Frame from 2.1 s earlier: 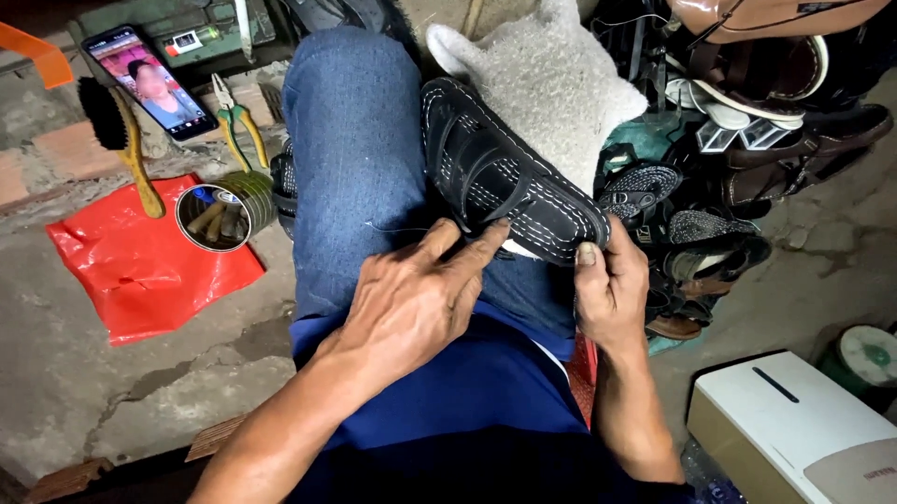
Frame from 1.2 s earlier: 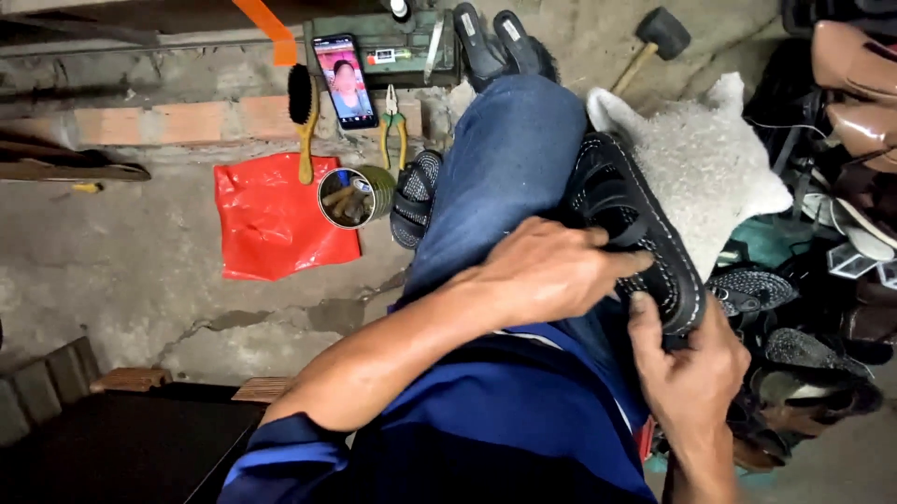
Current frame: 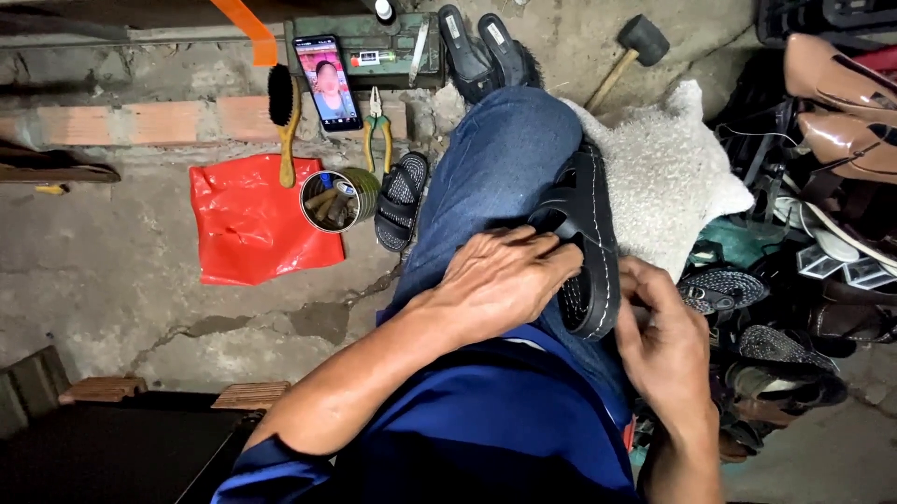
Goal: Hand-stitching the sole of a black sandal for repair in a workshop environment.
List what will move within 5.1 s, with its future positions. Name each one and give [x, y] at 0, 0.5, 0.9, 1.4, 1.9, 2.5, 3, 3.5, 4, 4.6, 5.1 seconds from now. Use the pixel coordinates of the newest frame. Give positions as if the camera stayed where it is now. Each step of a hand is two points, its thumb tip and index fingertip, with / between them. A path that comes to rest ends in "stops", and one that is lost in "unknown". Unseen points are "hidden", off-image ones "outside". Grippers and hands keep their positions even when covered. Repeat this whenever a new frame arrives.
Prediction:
black sandal with white stitching: [583, 238] [563, 237] [568, 245] [581, 243] [593, 243] stops
stitching awl: hidden [469, 255] [500, 275] [533, 295] [570, 291] [586, 284] [426, 267] [538, 287] [587, 356] stops
white thread: hidden [518, 257] [547, 269] [564, 272] [576, 266] [590, 273] [536, 266] [564, 270] [603, 281] hidden hidden
left hand: [568, 267]/[555, 269] [500, 276]/[452, 257] [507, 283]/[480, 283] [543, 301]/[560, 291] [562, 280]/[554, 277] [580, 274]/[577, 277] [425, 279]/[431, 271] [530, 278]/[536, 241] [566, 340]/[598, 295] [570, 337]/[594, 316] [570, 339]/[608, 298]
right hand: [618, 300]/[622, 262] [601, 299]/[610, 265] [615, 349]/[598, 342] [573, 330]/[628, 265] [576, 330]/[624, 315] [595, 328]/[627, 315] [606, 329]/[632, 307] [611, 341]/[632, 321] [707, 321]/[704, 323] [603, 294]/[629, 276] [648, 352]/[671, 295]

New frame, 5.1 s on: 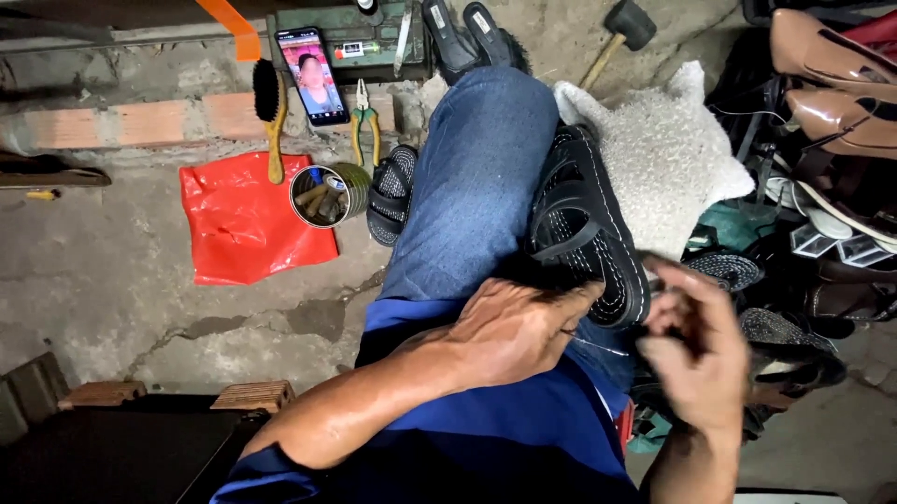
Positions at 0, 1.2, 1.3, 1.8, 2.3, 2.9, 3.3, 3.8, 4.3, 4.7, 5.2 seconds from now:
black sandal with white stitching: [589, 228] [610, 224] [615, 226] [617, 220] [617, 218] [611, 224] [584, 220] [570, 220] [569, 223] [556, 216] [554, 222]
stitching awl: [582, 340] [567, 291] [555, 240] [578, 266] [582, 266] hidden hidden hidden hidden [501, 242] [489, 261]
white thread: hidden [594, 253] [590, 247] [574, 255] [574, 255] hidden hidden hidden hidden [539, 246] [537, 249]
left hand: [563, 322]/[600, 279] [543, 302]/[569, 234] [500, 275]/[542, 242] [559, 306]/[609, 267] [562, 300]/[613, 262] [582, 280]/[626, 276] [553, 261]/[561, 246] [545, 257]/[544, 256] [570, 264]/[544, 259] [535, 278]/[484, 233] [504, 270]/[472, 270]
right hand: [642, 333]/[664, 274] [647, 313]/[656, 323] [646, 310]/[650, 310] [650, 302]/[648, 313] [651, 301]/[655, 322] [629, 289]/[647, 301] [610, 308]/[615, 282] [592, 273]/[601, 262] [609, 272]/[604, 251] [613, 279]/[626, 244] [623, 327]/[610, 332]

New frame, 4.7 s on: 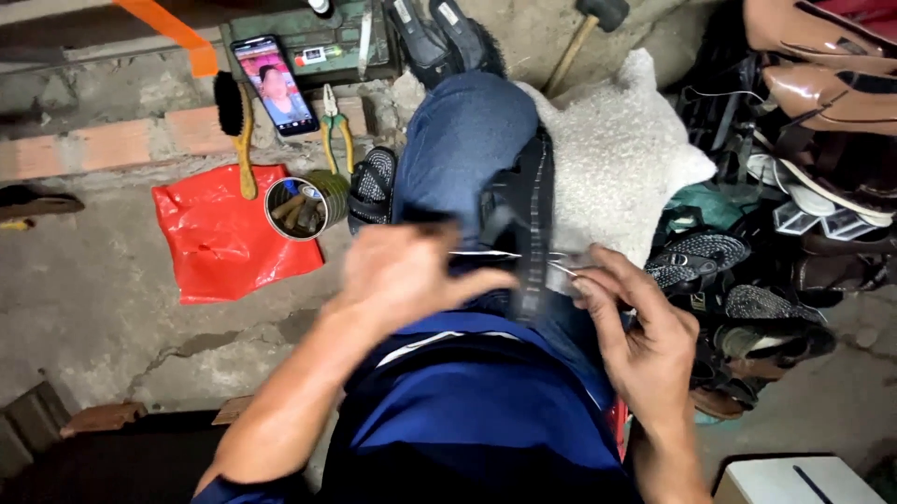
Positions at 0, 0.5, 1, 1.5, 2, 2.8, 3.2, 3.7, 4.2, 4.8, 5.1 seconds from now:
black sandal with white stitching: [524, 227] [523, 232] [533, 228] [546, 228] [552, 225] [546, 225] [554, 228] [555, 224] [552, 229] stops
stitching awl: [474, 253] [461, 277] [513, 293] [539, 289] [534, 282] [447, 310] [512, 306] [533, 307] [554, 336] [561, 338] [563, 335]
white thread: [512, 256] [509, 261] [522, 253] [538, 262] [549, 264] [528, 266] [529, 254] [505, 244] [494, 253] stops
left hand: [510, 290]/[457, 244] [476, 286]/[445, 286] [516, 274]/[502, 273] [515, 274]/[509, 286] [530, 274]/[531, 269] [424, 337]/[431, 328] [496, 285]/[505, 285] [519, 279]/[513, 287] [536, 300]/[529, 318] [541, 306]/[557, 284] [542, 310]/[560, 281]
right hand: [586, 288]/[597, 251] [598, 336]/[585, 343] [536, 323]/[584, 253] [540, 320]/[570, 265] [558, 317]/[579, 268] [552, 319]/[577, 280] [563, 321]/[602, 331] [571, 320]/[610, 331] [572, 321]/[606, 330] [672, 263]/[705, 249] [582, 299]/[599, 300]

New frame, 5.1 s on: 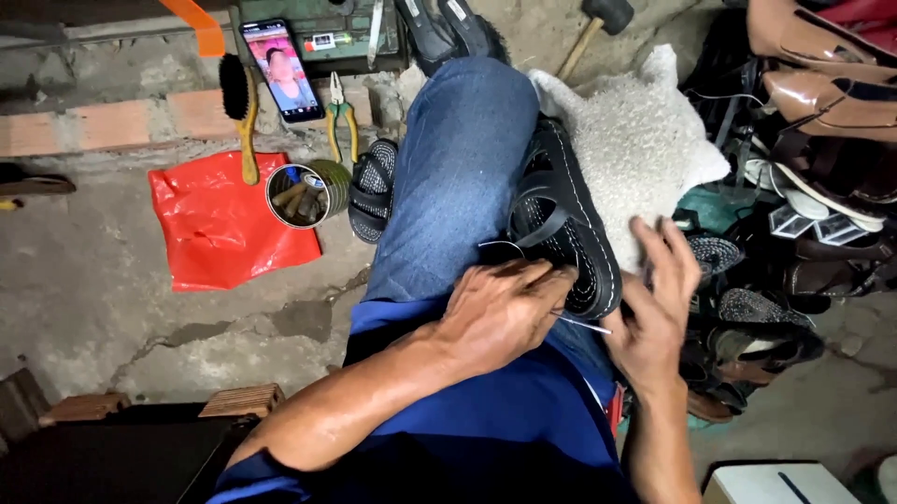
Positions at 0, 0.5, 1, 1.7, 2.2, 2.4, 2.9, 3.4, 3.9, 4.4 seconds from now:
black sandal with white stitching: [565, 220] [567, 218] [573, 216] [600, 213] [604, 210] [605, 211] [606, 218] [566, 221] [551, 220] [547, 221]
stitching awl: [576, 322] [576, 318] [589, 312] [571, 267] [576, 264] [577, 264] [578, 267] hidden hidden hidden
white thread: [502, 244] [503, 245] [502, 248] [560, 247] [560, 247] [560, 247] [560, 247] hidden hidden hidden
left hand: [555, 297]/[575, 268] [560, 297]/[580, 266] [568, 285]/[558, 301] [544, 309]/[597, 271] [565, 303]/[610, 263] [563, 305]/[608, 263] [550, 308]/[606, 268] [539, 267]/[552, 261] [515, 272]/[538, 260] [552, 280]/[533, 264]
right hand: [596, 286]/[610, 289] [594, 322]/[621, 258] [600, 305]/[613, 304] [640, 287]/[651, 313] [639, 286]/[644, 305] [639, 287]/[645, 307] [623, 294]/[640, 303] [615, 305]/[619, 278] [594, 295]/[594, 278] [595, 279]/[596, 256]

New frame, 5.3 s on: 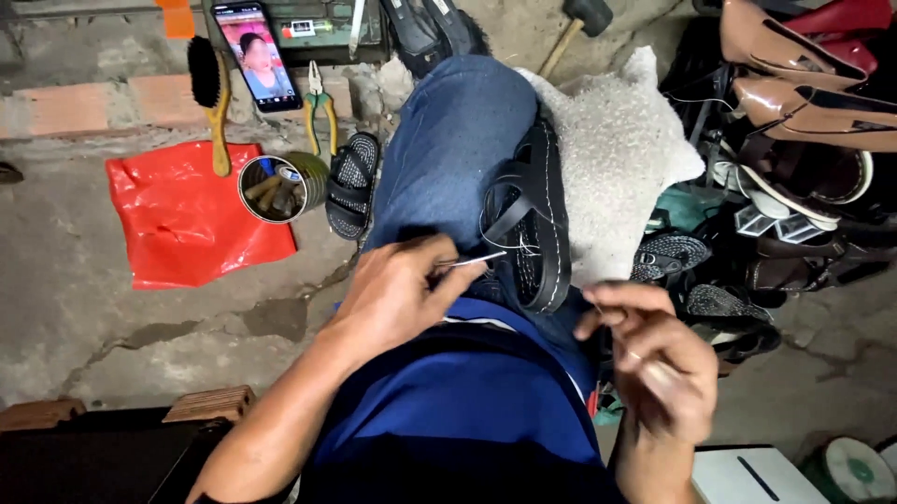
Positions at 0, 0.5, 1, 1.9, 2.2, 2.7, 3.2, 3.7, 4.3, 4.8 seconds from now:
black sandal with white stitching: [533, 220] [541, 214] [550, 215] [560, 215] [564, 214] [566, 217] [536, 220] [531, 219] [545, 216] [572, 217]
stitching awl: [469, 260] [559, 275] [561, 260] [558, 261] [565, 270] [536, 282] [416, 245] [527, 284] [564, 297] [602, 307]
white thread: [505, 245] [545, 260] [547, 247] [557, 250] [562, 257] [560, 262] [485, 253] [418, 249] [453, 257] [511, 258]
left hand: [480, 268]/[442, 279] [536, 276]/[530, 279] [532, 258]/[522, 266] [534, 257]/[538, 260] [544, 261]/[542, 259] [527, 317]/[531, 314] [404, 260]/[415, 245] [503, 281]/[508, 281] [533, 295]/[553, 271] [575, 300]/[589, 286]
right hand: [641, 366]/[617, 368] [542, 304]/[606, 248] [556, 305]/[604, 252] [561, 302]/[593, 251] [568, 301]/[590, 253] [568, 304]/[591, 261] [640, 262]/[664, 250] [608, 309]/[594, 342] [555, 311]/[593, 330] [621, 304]/[631, 326]

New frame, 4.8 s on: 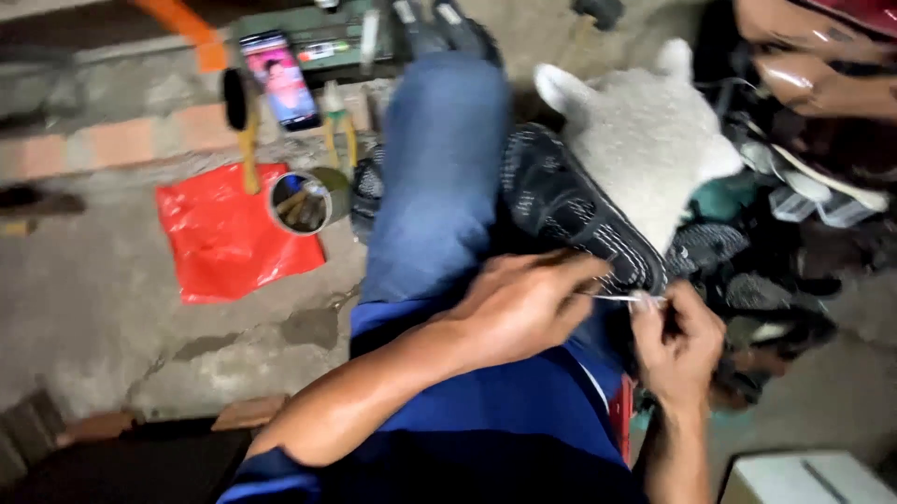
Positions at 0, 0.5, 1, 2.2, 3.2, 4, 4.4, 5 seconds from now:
black sandal with white stitching: [582, 210] [591, 210] [592, 211] [580, 217] [544, 201] [543, 204] [543, 210] [582, 203]
stitching awl: [614, 297] [566, 268] [570, 268] hidden hidden hidden [448, 211] [553, 250]
white thread: [521, 254] [582, 252] [582, 252] hidden hidden [598, 254] [525, 242] [525, 242]
left hand: [585, 291]/[600, 277] [553, 304]/[598, 263] [558, 303]/[606, 262] [570, 284]/[605, 263] [528, 253]/[530, 254] [553, 266]/[509, 233] [436, 241]/[429, 241] [543, 276]/[576, 262]
right hand: [639, 296]/[652, 318] [648, 288]/[654, 311] [645, 291]/[645, 306] [595, 293]/[630, 316] [596, 282]/[592, 263] [596, 290]/[608, 238] [540, 301]/[590, 260] [626, 273]/[624, 295]

